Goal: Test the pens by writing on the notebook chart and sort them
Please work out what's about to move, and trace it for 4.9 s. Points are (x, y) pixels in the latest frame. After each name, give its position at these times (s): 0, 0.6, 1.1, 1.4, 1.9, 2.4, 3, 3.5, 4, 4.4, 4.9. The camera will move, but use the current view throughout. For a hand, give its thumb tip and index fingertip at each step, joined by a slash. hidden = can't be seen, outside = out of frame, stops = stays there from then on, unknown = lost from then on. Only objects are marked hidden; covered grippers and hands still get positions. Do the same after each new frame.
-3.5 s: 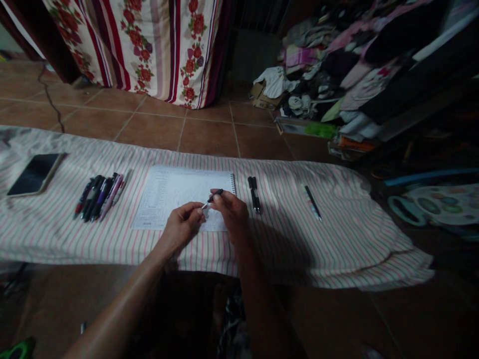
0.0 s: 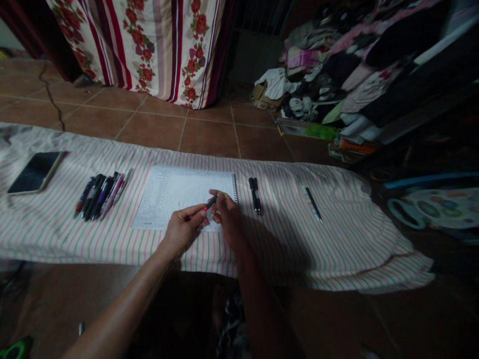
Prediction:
pink and black pen: (204, 208) (203, 209) (205, 209) (205, 211) (204, 211) (197, 209) (189, 203) (193, 204) (202, 209) stops
left hand: (210, 212)/(211, 207) (210, 212)/(210, 207) (210, 212)/(210, 205) (210, 214)/(211, 214) (209, 214)/(210, 217) (202, 210)/(203, 212) (197, 203)/(197, 206) (197, 205)/(197, 208) (206, 212)/(206, 213) stops
right hand: (216, 196)/(209, 195) (213, 198)/(211, 198) (211, 199)/(212, 201) (213, 202)/(209, 199) (207, 200)/(206, 206) (218, 195)/(214, 192) (220, 198)/(219, 193) (218, 202)/(214, 201) (224, 193)/(222, 191) (224, 193)/(222, 192) (221, 194)/(218, 192)

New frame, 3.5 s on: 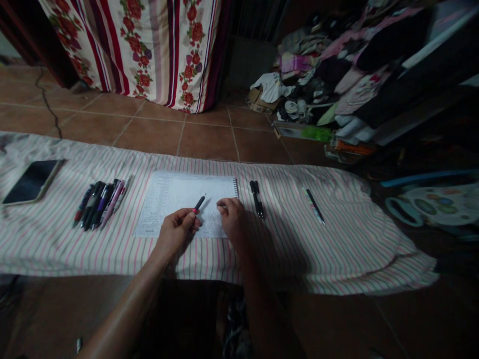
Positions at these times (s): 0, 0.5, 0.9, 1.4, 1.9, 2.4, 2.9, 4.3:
pink and black pen: (195, 210) (203, 215) stops
left hand: (199, 212)/(199, 214) (209, 219)/(208, 219) (208, 220)/(208, 220) (207, 220)/(207, 219) (205, 219)/(206, 218) (204, 220)/(205, 216) (207, 220)/(207, 219) (209, 221)/(208, 219)
right hand: (220, 207)/(216, 206) (226, 199)/(224, 196) (226, 198)/(223, 197) (222, 200)/(220, 198) (217, 202)/(215, 200) (214, 202)/(217, 208) (220, 203)/(215, 200) (218, 204)/(216, 205)

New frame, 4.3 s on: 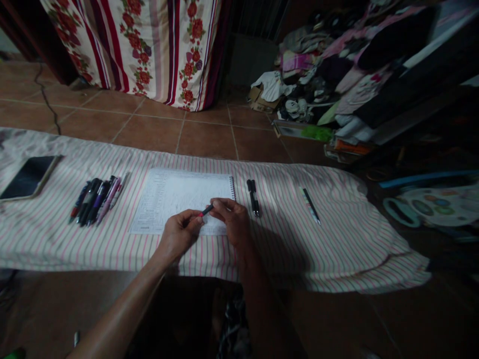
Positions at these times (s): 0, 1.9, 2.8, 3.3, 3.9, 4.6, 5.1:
pink and black pen: (201, 214) (200, 214) (181, 206) (183, 205) (184, 198) (188, 202) (193, 201)
left hand: (204, 218)/(205, 217) (202, 218)/(202, 219) (181, 201)/(182, 203) (179, 204)/(182, 203) (185, 201)/(186, 201) (187, 202)/(186, 202) (195, 203)/(195, 201)
right hand: (213, 201)/(213, 202) (215, 200)/(211, 200) (197, 216)/(191, 216) (196, 210)/(192, 203) (211, 197)/(199, 200) (214, 199)/(203, 196) (228, 199)/(216, 197)

